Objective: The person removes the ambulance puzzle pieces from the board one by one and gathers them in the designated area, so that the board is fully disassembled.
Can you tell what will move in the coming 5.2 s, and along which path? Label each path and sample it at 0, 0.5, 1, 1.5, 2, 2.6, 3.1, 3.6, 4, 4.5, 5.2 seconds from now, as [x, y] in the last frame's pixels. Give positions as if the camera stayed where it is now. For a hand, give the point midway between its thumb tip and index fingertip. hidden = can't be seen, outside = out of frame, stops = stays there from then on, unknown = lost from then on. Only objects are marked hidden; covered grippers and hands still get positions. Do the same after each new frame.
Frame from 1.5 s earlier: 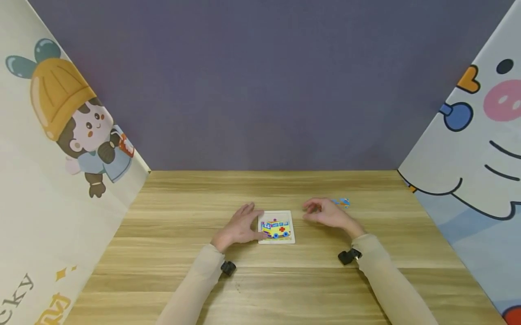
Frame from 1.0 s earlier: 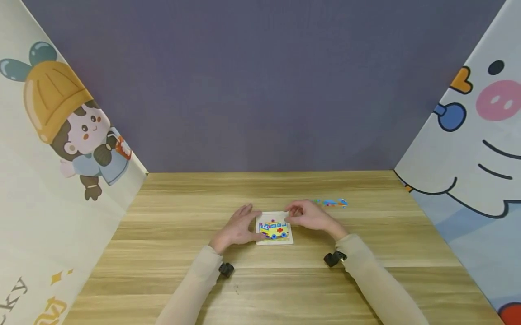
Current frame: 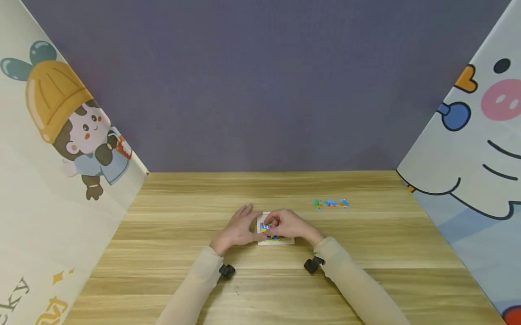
ambulance windshield puzzle piece: [263, 227] [263, 227] [263, 227] [264, 225] [265, 226] [265, 226] [265, 226] [267, 224] [274, 222] [286, 219] [304, 216]
right hand: [267, 232] [267, 230] [267, 230] [268, 230] [269, 229] [268, 228] [268, 227] [270, 224] [278, 221] [291, 218] [308, 215]

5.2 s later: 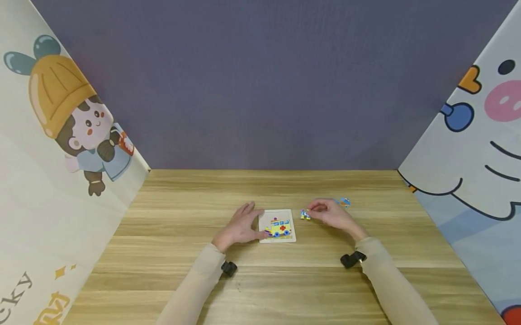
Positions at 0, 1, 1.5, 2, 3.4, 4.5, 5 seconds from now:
ambulance windshield puzzle piece: [305, 215] [322, 214] [321, 214] [322, 213] [322, 212] hidden [323, 213]
right hand: [310, 213] [328, 210] [328, 218] [328, 217] [324, 217] [293, 222] [279, 226]

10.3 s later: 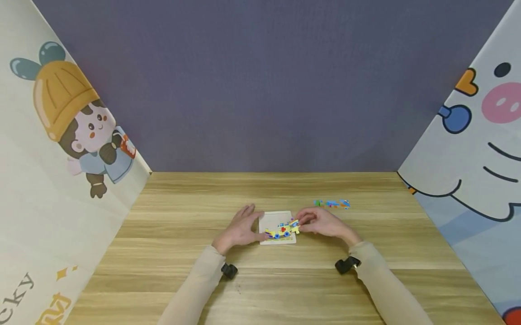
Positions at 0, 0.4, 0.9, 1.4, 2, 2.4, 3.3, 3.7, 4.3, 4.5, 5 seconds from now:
puzzle piece with red siren and window: [294, 225] [304, 222] [319, 221] [331, 216] stops
right hand: [300, 227] [310, 224] [325, 222] [338, 217] [342, 216] [341, 218] [340, 218] [338, 215] [324, 215] [317, 217] [303, 219]

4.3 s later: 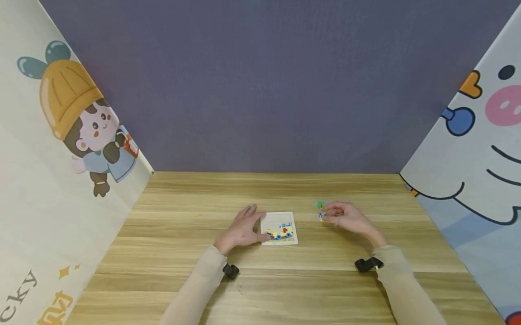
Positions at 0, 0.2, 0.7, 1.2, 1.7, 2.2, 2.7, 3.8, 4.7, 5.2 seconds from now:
puzzle piece with red cross and window: [287, 227] [287, 227] [287, 227] [287, 227] [285, 227] [286, 226] [286, 227] [293, 225] [316, 219] [333, 215]
right hand: [326, 216] [319, 218] [305, 220] [294, 225] [290, 230] [291, 229] [292, 229] [298, 222] [324, 216] [341, 211]

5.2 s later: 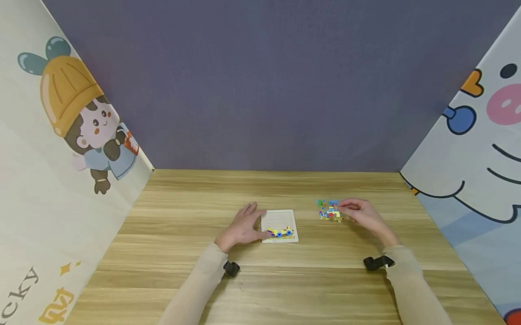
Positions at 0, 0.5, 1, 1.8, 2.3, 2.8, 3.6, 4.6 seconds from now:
puzzle piece with red cross and window: [334, 213] [350, 210] [352, 214] stops
right hand: [342, 209] [358, 206] [361, 210] [358, 213] [356, 210] [339, 210] [311, 216] [281, 226]

